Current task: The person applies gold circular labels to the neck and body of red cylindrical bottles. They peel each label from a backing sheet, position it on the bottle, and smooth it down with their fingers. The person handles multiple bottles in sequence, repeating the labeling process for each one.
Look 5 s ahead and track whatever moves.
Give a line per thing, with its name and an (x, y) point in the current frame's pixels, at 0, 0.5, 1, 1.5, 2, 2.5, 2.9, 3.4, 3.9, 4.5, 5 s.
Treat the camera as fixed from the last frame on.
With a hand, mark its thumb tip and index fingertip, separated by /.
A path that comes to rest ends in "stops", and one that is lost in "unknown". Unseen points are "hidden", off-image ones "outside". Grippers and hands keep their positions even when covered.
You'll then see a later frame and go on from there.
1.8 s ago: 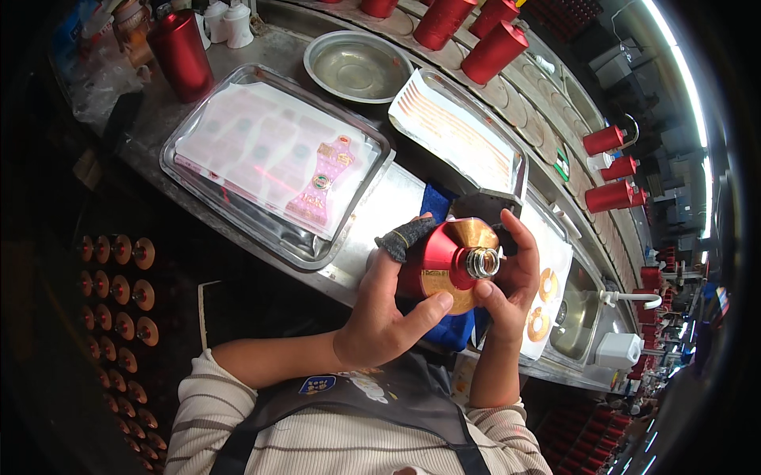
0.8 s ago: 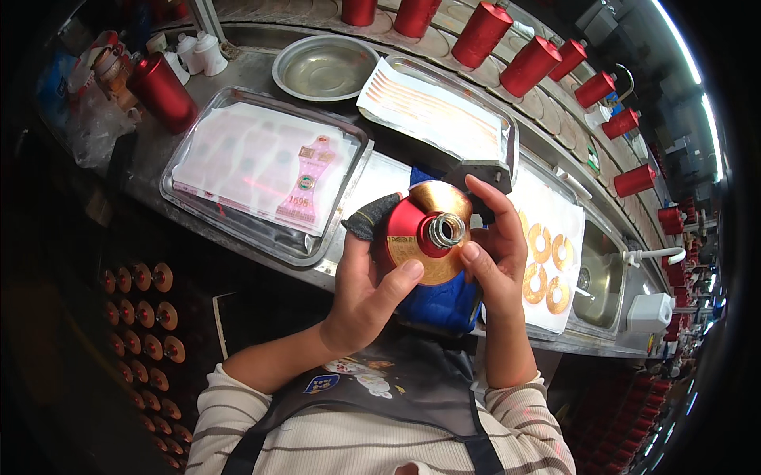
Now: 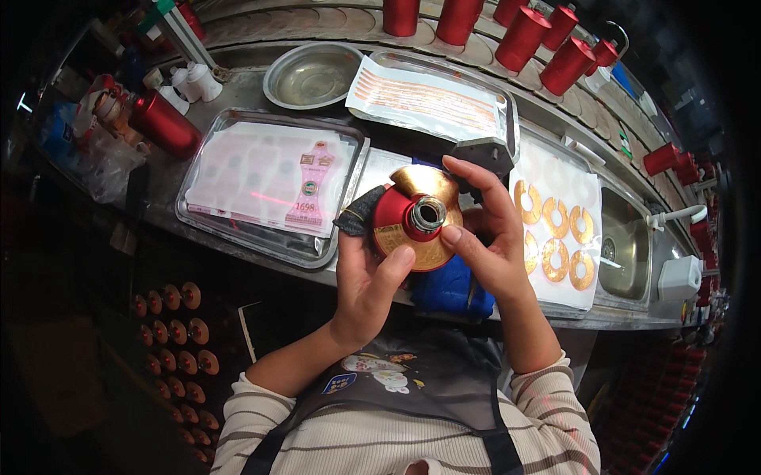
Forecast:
gold ring label: (428, 242) (429, 243) (430, 243) (429, 244) (430, 245) (427, 243) (395, 235) (402, 235) (403, 242) (412, 242) (409, 237)
left hand: (406, 250)/(387, 190) (405, 250)/(386, 190) (413, 249)/(389, 188) (413, 246)/(390, 190) (419, 301)/(383, 221) (419, 298)/(390, 233) (433, 274)/(421, 237) (423, 249)/(383, 184) (416, 287)/(394, 173) (400, 231)/(397, 177) (413, 245)/(400, 172)
right hand: (446, 231)/(448, 166) (450, 227)/(448, 163) (448, 223)/(449, 159) (442, 240)/(449, 164) (439, 238)/(452, 164) (439, 226)/(446, 157) (442, 209)/(437, 157) (436, 207)/(429, 157) (431, 217)/(438, 159) (425, 243)/(452, 166) (436, 219)/(455, 159)

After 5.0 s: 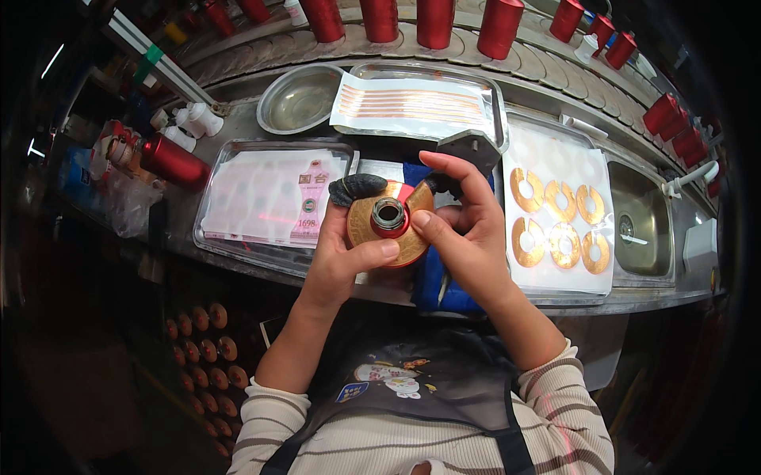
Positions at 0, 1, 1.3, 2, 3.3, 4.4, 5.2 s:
dark scraper card: (444, 286) (444, 286) (444, 286) (444, 286) (444, 286) (444, 286) (449, 179)
left hand: (393, 247)/(377, 180) (377, 253)/(384, 193) (376, 253)/(386, 193) (366, 250)/(382, 199) (383, 261)/(379, 195) (383, 255)/(378, 198) (396, 269)/(383, 191)
right hand: (413, 220)/(426, 158) (403, 248)/(409, 199) (399, 253)/(407, 195) (398, 257)/(405, 195) (409, 246)/(404, 204) (407, 212)/(400, 200) (439, 176)/(446, 153)

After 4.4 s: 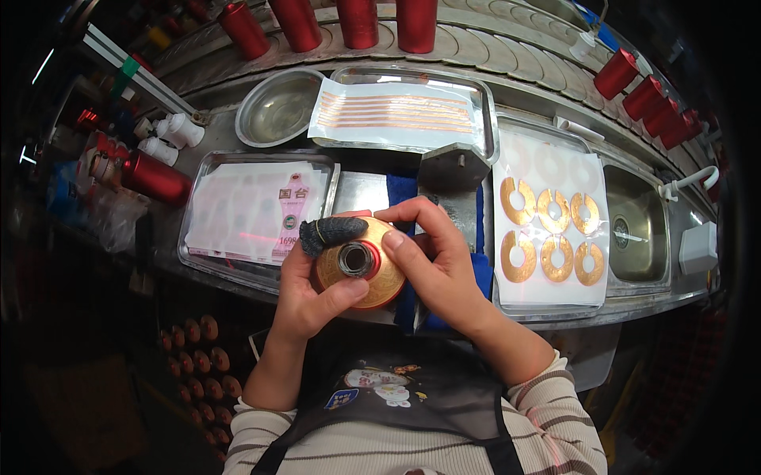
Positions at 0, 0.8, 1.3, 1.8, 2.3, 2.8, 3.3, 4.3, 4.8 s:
red cylindrical bottle: (360, 262) (366, 259) (373, 258) (384, 243) (393, 239) (399, 231) (384, 234) (374, 243) (404, 217)
gold ring label: (371, 275) (368, 269) (377, 267) (381, 243) (388, 240) (396, 229) (386, 232) (377, 237) (406, 219)
dark scraper card: (419, 316) (437, 204) (442, 270) (400, 286) (409, 275) (417, 264) (417, 262) (425, 261) (391, 295)
left hand: (361, 286)/(356, 224) (375, 299)/(361, 217) (393, 289)/(370, 211) (421, 289)/(374, 215) (434, 264)/(360, 215) (428, 274)/(357, 205) (427, 282)/(346, 201) (408, 286)/(336, 208) (429, 257)/(373, 206)
right hand: (387, 239)/(380, 223) (420, 201)/(428, 175) (435, 292)/(430, 290) (392, 302)/(377, 305) (410, 287)/(389, 287) (410, 278)/(404, 275) (408, 277)/(404, 265) (411, 273)/(413, 258) (380, 301)/(371, 300)

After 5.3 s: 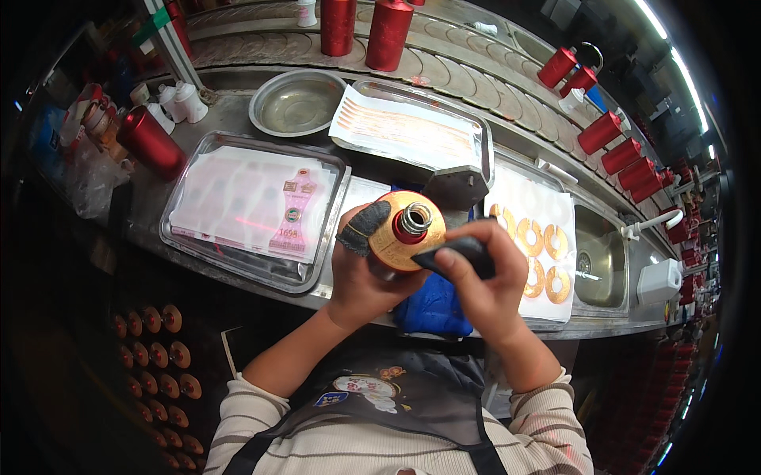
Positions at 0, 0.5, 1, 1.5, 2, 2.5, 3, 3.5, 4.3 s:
red cylindrical bottle: (403, 234) (400, 256) (398, 248) (398, 247) (402, 238) (400, 240) (445, 271) (444, 270) (451, 266)
gold ring label: (403, 240) (402, 262) (401, 252) (402, 252) (405, 239) (403, 236) (459, 197) (456, 208) (462, 199)
dark scraper card: (455, 259) (432, 187) (432, 169) (440, 185) (418, 315) (452, 317) hidden hidden hidden
left hand: (424, 278)/(391, 212) (405, 302)/(398, 216) (413, 294)/(391, 208) (408, 295)/(393, 205) (425, 280)/(394, 215) (433, 289)/(386, 214) (482, 239)/(429, 198) (477, 249)/(427, 226) (319, 182)/(303, 169)
right hand: (436, 260)/(448, 242) (412, 190)/(420, 175) (408, 173)/(414, 164) (422, 184)/(428, 167) (431, 315)/(420, 309) (437, 325)/(448, 305) (435, 340)/(478, 273) (441, 342)/(473, 281) (447, 326)/(479, 265)

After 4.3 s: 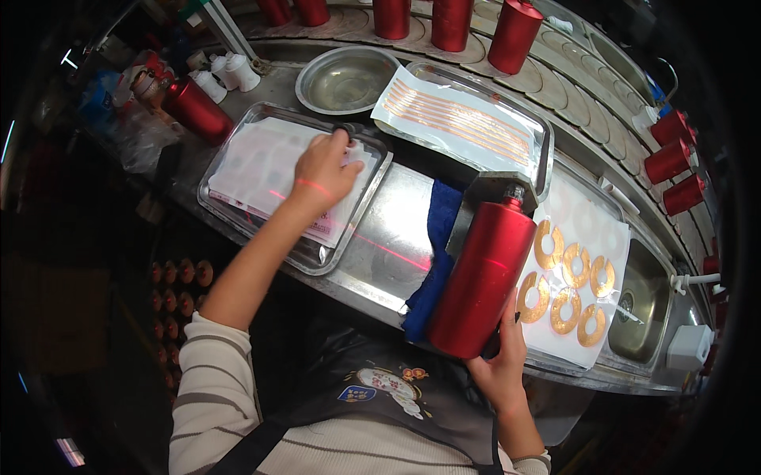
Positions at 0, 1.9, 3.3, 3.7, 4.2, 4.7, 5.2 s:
printed 1698 body label: (332, 196) (349, 90) (494, 268) (488, 280) stops
left hand: (361, 164)/(345, 149) (347, 63)/(343, 59) (512, 191)/(524, 174) (462, 297)/(488, 232) (454, 336)/(486, 255) stops
right hand: (461, 342)/(511, 286) (463, 344)/(518, 290) (479, 318)/(512, 270) (470, 330)/(499, 279) (470, 328)/(501, 271) (481, 303)/(511, 245) (482, 300)/(516, 239)

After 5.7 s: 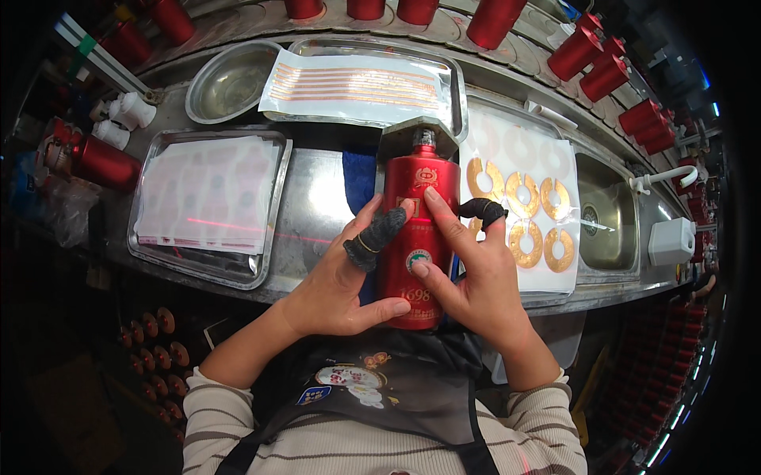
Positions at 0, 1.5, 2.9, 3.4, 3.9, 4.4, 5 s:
dark scraper card: hidden hidden hidden hidden (466, 288) (466, 161) (449, 304)
right hand: (420, 270)/(431, 198) (419, 263)/(442, 193) (426, 302)/(438, 219) (432, 294)/(443, 217) (461, 288)/(480, 251) (448, 179)/(446, 153) (448, 301)/(471, 281)

